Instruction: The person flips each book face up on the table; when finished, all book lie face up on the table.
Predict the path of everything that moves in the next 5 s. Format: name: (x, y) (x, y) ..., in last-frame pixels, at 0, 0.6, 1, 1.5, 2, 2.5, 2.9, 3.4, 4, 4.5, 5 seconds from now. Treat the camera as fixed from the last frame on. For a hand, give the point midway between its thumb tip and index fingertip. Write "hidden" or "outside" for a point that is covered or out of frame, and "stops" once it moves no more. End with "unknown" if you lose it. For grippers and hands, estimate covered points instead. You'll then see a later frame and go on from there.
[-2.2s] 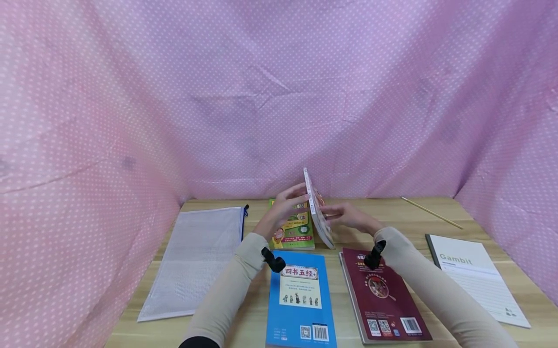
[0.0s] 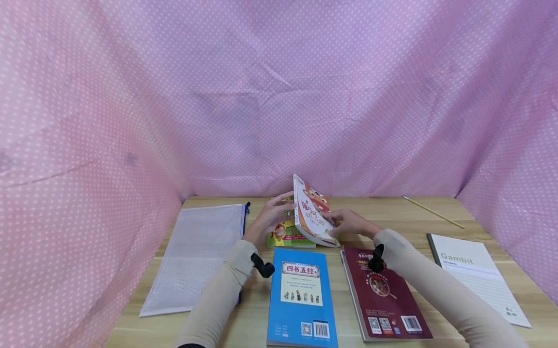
white book with orange cartoon cat cover: (314, 212) (316, 213) (318, 213) (320, 213) (322, 213) (324, 214) (326, 215) (329, 214) (332, 215) (335, 216) (337, 217)
left hand: (293, 199) (294, 200) (297, 202) (298, 202) (300, 202) (301, 204) (302, 206) (305, 207) (308, 209) (311, 211) (314, 213)
right hand: (324, 225) (326, 226) (330, 226) (333, 226) (335, 226) (337, 226) (340, 226) (343, 226) (347, 226) (350, 227) (352, 227)

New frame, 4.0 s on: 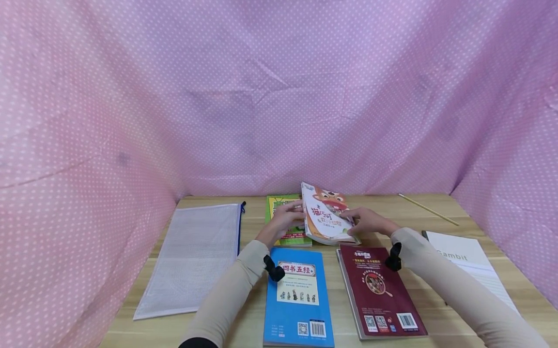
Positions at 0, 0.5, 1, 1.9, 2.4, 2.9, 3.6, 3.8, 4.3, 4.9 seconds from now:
white book with orange cartoon cat cover: (328, 214) (331, 215) (333, 216) (339, 216) (341, 216) stops
left hand: (304, 208) (307, 210) (310, 212) (315, 214) (317, 215) (318, 217) (317, 218) (318, 219) stops
right hand: (343, 225) (346, 226) (348, 226) (355, 226) (358, 225) stops

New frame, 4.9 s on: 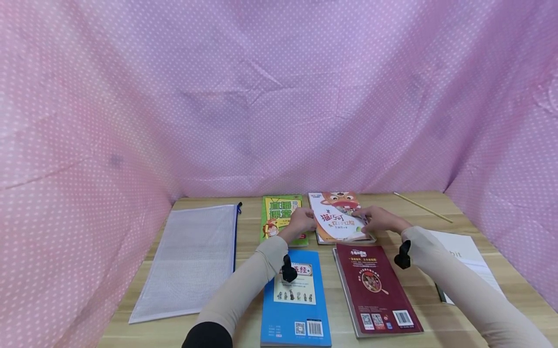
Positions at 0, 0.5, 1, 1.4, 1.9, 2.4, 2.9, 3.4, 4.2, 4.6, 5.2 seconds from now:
left hand: (316, 222) (314, 221) (313, 218) (301, 218) (283, 233) (267, 251) (264, 264) (267, 270) stops
right hand: (356, 224) (356, 224) (355, 223) (341, 221) (322, 240) (316, 262) (316, 271) (315, 270) (314, 270) (313, 267) (313, 264)

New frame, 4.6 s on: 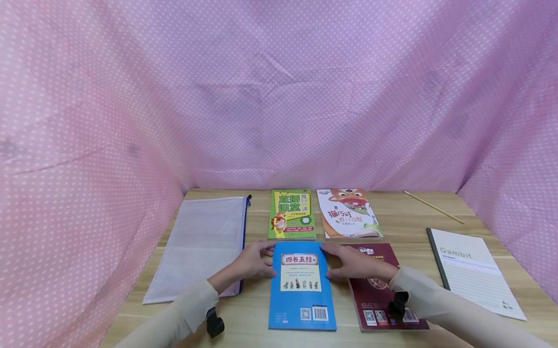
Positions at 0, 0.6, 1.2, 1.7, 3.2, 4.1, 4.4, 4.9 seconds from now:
blue book: (301, 282) (300, 281) (300, 281) (300, 280) (312, 278) (308, 283) (304, 282) (294, 279)
left hand: (274, 261) (274, 260) (276, 260) (276, 260) (294, 264) (311, 255) (308, 251) (294, 243)
right hand: (321, 261) (321, 258) (323, 256) (323, 253) (323, 244) (313, 246) (308, 242) (295, 236)

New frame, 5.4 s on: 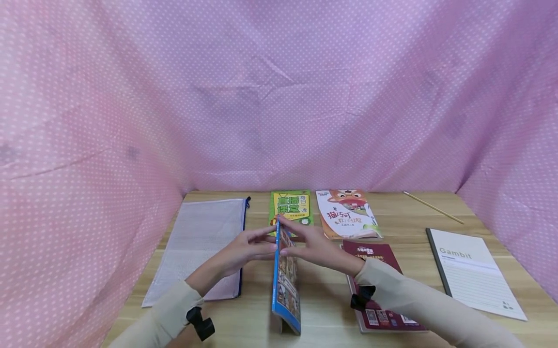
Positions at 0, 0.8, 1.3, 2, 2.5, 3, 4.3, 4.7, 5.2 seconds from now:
blue book: (285, 278) (269, 280) (267, 286) (269, 286) (269, 286) (278, 284) (287, 283) stops
left hand: (273, 239) (254, 243) (254, 252) (253, 254) (254, 253) (259, 253) (263, 262) stops
right hand: (275, 235) (263, 254) (265, 273) (274, 285) (285, 289) (291, 282) (300, 278) (301, 276) (303, 273)

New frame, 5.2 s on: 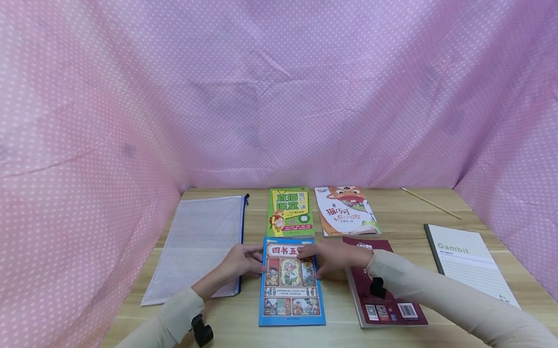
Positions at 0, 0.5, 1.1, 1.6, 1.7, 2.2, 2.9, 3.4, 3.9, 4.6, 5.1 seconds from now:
left hand: (265, 261) (264, 263) (262, 261) (262, 260) (262, 260) (270, 248) (315, 249) (339, 253) (351, 256) (352, 263) (350, 266)
right hand: (303, 270) (302, 270) (302, 269) (301, 269) (301, 270) (303, 269) (332, 253) (358, 247) (378, 246) (387, 252) (386, 254)

